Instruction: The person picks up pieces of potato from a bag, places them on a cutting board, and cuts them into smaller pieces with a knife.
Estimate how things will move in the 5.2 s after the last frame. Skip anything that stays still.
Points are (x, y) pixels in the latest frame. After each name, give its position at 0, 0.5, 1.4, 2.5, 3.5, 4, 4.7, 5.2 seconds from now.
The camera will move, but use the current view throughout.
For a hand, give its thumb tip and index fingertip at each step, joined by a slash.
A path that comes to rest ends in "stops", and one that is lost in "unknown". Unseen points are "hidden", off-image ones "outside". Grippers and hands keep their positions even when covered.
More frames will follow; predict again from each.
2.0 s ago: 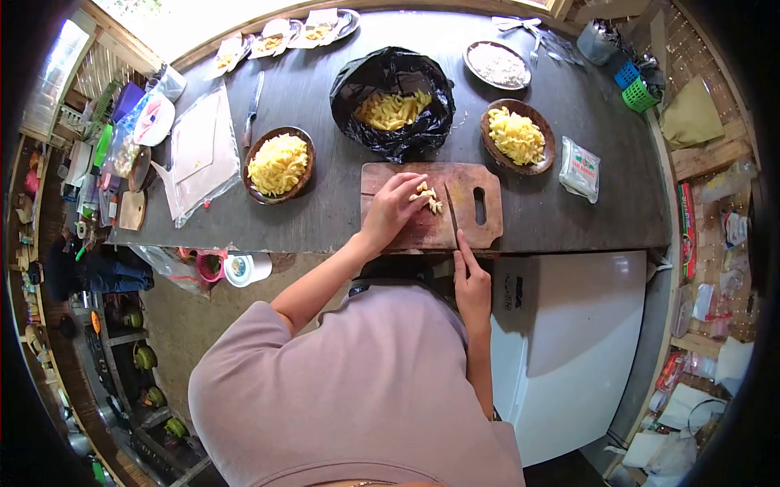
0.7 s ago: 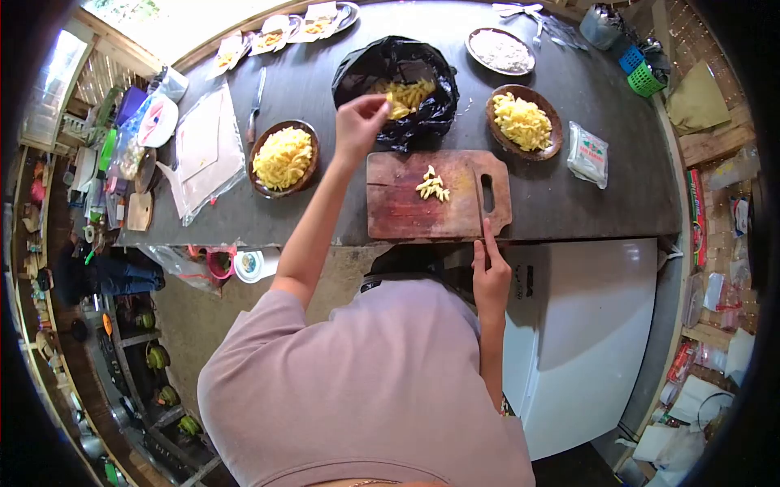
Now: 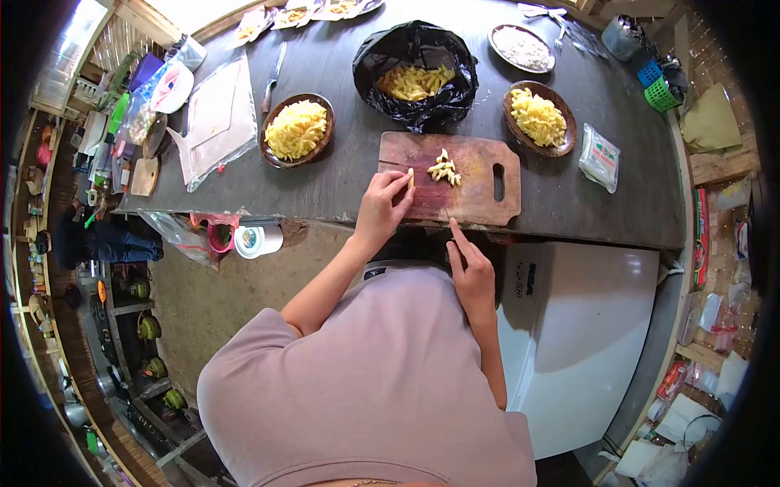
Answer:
kitchen knife with dark blade: (450, 212) (437, 213) (435, 216) (449, 220) (442, 214) (434, 204) (437, 214) (427, 199)
left hand: (410, 187)/(409, 173) (417, 186)/(421, 171) (418, 183)/(419, 172) (373, 164)/(376, 153) (422, 186)/(422, 172) (415, 184)/(416, 174) (414, 189)/(417, 177) (414, 189)/(414, 180)
right hand: (449, 242)/(453, 215) (439, 244)/(441, 217) (439, 247)/(440, 219) (449, 250)/(453, 224) (446, 243)/(446, 218) (439, 228)/(438, 204) (443, 241)/(442, 217) (433, 224)/(431, 201)

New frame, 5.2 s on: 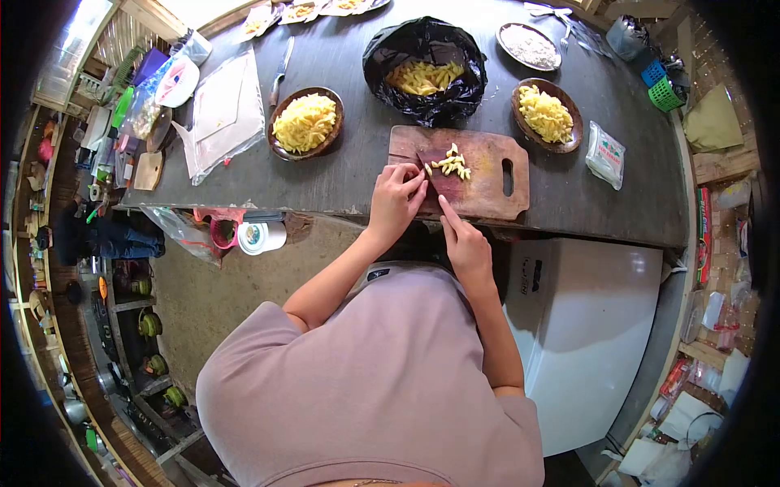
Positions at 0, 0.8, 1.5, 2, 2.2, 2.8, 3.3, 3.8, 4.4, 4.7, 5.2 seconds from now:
kitchen knife with dark blade: (438, 192) (458, 207) (447, 206) (443, 195) (452, 218) (449, 213) (440, 194) (448, 209) (447, 214) (442, 202) (457, 206)
right hand: (443, 218)/(442, 195) (462, 237)/(463, 214) (449, 234)/(451, 208) (448, 221)/(448, 197) (454, 247)/(456, 221) (452, 242)/(454, 215) (445, 220)/(446, 194) (454, 237)/(454, 213) (450, 242)/(451, 216) (447, 225)/(447, 200) (462, 236)/(465, 213)

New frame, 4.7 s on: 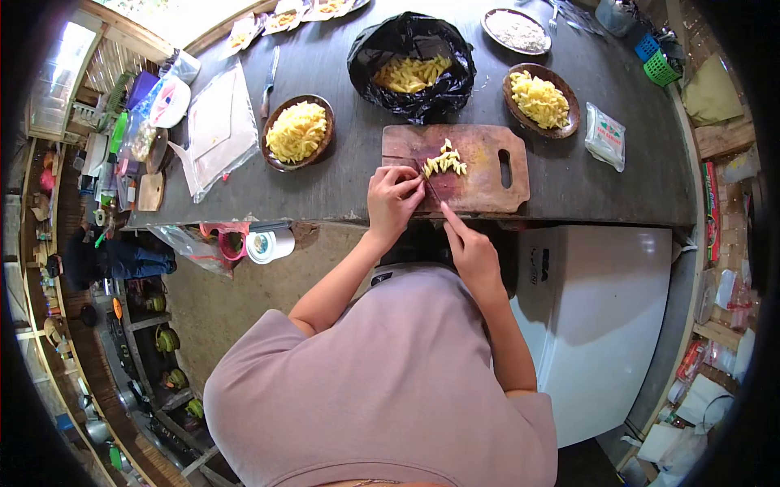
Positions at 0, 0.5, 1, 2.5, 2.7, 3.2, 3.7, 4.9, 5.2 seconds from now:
kitchen knife with dark blade: (439, 200) (455, 203) (486, 184) (465, 198) (451, 202) (448, 209) (443, 203) (438, 201) (447, 218)
left hand: (422, 182)/(421, 178) (425, 180)/(424, 175) (437, 153)/(432, 145) (399, 182)/(402, 167) (408, 189)/(415, 173) (422, 187)/(424, 171) (425, 189)/(424, 172) (419, 191)/(423, 175) (419, 194)/(423, 177)
right hand: (446, 223)/(444, 198) (462, 233)/(463, 209) (488, 214)/(493, 193) (469, 223)/(470, 200) (458, 231)/(458, 206) (453, 239)/(452, 213) (451, 232)/(449, 208) (443, 226)/(442, 201) (452, 249)/(452, 223)

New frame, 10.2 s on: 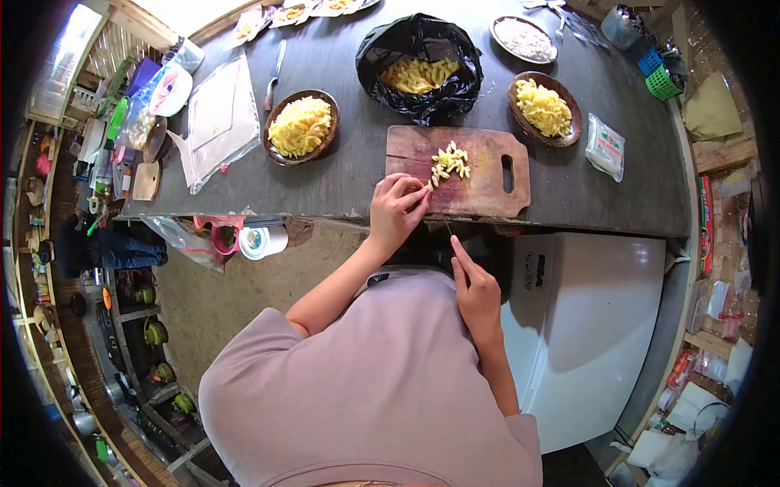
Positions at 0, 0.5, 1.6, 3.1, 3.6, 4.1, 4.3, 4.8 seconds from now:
kitchen knife with dark blade: (448, 228) (438, 206) (483, 199) (497, 202) (485, 203) (471, 197) (471, 200) (451, 211)
straight yellow potato strip: hidden hidden hidden hidden (420, 91) (425, 178) stops
left hand: (427, 193)/(427, 188) (425, 193)/(425, 187) (445, 169)/(443, 163) (434, 73)/(426, 64) (418, 104)/(417, 88) (413, 181)/(419, 166) (412, 174)/(416, 159) (423, 184)/(427, 171)
right hand: (455, 260)/(455, 234) (443, 235)/(444, 210) (486, 228)/(490, 206) (496, 238)/(502, 215) (487, 235)/(492, 211) (473, 224)/(476, 199) (476, 228)/(478, 202) (458, 240)/(457, 216)

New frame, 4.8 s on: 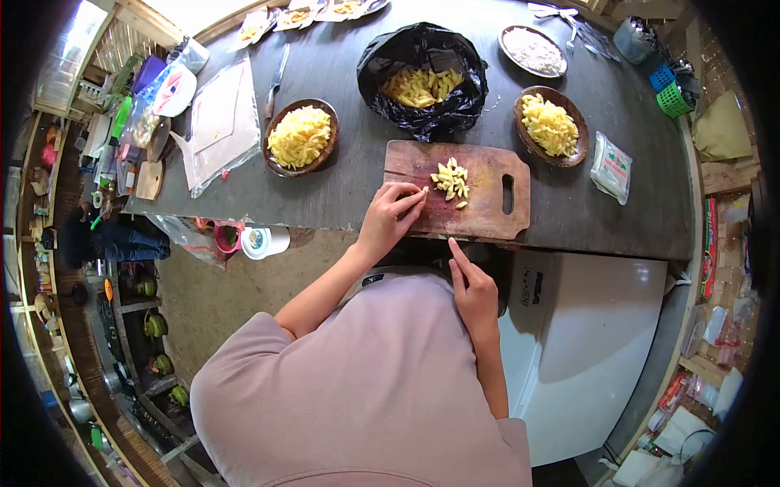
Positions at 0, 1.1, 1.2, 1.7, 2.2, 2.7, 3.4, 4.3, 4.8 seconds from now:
kitchen knife with dark blade: (447, 231) (470, 221) (465, 220) (463, 223) (459, 232) (458, 236) (455, 232) (447, 224) (452, 235)
left hand: (420, 202)/(424, 189) (357, 154)/(363, 139) (360, 165)/(360, 134) (372, 191)/(365, 159) (424, 215)/(418, 206) (426, 204)/(424, 182) (421, 194)/(425, 182) stops
right hand: (452, 261)/(453, 237) (473, 252)/(476, 226) (468, 250)/(471, 225) (465, 253)/(468, 228) (462, 261)/(466, 236) (460, 265)/(463, 240) (456, 260)/(459, 235) (454, 251)/(453, 227) (458, 266)/(459, 241)

